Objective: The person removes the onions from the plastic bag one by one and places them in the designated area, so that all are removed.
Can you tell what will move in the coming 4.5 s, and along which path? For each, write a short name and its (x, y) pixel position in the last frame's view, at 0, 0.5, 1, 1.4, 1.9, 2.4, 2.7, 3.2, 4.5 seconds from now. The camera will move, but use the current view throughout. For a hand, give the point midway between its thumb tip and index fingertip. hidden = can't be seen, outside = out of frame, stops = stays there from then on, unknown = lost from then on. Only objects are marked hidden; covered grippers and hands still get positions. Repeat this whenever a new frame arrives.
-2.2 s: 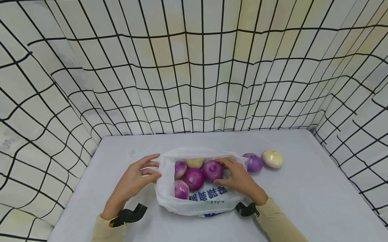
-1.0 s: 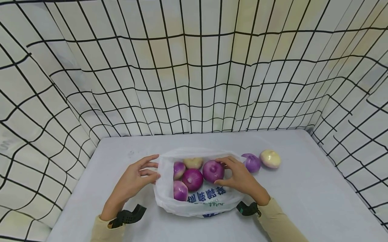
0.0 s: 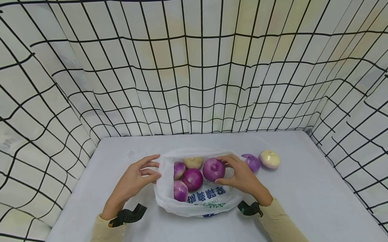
light purple onion: (213, 169) (213, 170) (218, 168) (225, 168) (234, 168) (242, 169) (246, 170) (254, 171) (265, 178)
right hand: (208, 170) (208, 170) (213, 169) (220, 169) (229, 169) (236, 169) (242, 170) (249, 172) (258, 177)

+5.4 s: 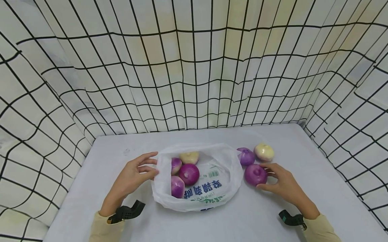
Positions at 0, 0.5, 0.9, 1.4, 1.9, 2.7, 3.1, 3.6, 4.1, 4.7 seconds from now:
right hand: (249, 176) (248, 176) (250, 175) (252, 171) (246, 164) (223, 159) (210, 161) (194, 165) (186, 169) (184, 172)

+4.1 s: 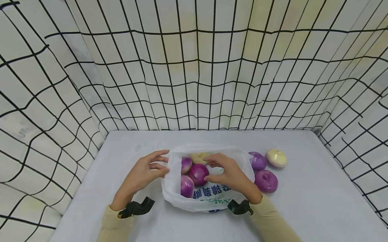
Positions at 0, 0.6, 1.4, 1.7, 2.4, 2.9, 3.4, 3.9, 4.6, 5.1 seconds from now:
dark purple onion: (198, 175) (198, 175) (199, 175) (199, 174) (202, 173) (205, 170) (208, 167) (211, 164) (219, 163) (224, 161)
right hand: (197, 169) (194, 173) (193, 174) (193, 174) (197, 172) (200, 169) (203, 167) (206, 164) (213, 164) (220, 162)

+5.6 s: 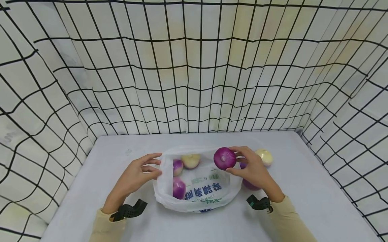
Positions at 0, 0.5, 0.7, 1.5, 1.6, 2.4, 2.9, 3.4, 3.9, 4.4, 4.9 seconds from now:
dark purple onion: (224, 159) (236, 157) (241, 158) (257, 158) (258, 159) (270, 165) (273, 168) (275, 171) stops
right hand: (220, 160) (232, 159) (236, 159) (251, 160) (252, 160) (263, 166) (267, 169) (268, 171) stops

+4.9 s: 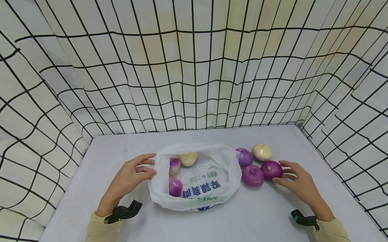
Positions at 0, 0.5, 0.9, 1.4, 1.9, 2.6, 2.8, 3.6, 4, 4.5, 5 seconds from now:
right hand: (267, 170) (273, 162) (261, 156) (241, 151) (216, 147) (191, 147) (186, 149) (173, 163) (169, 171) (166, 182) (164, 187)

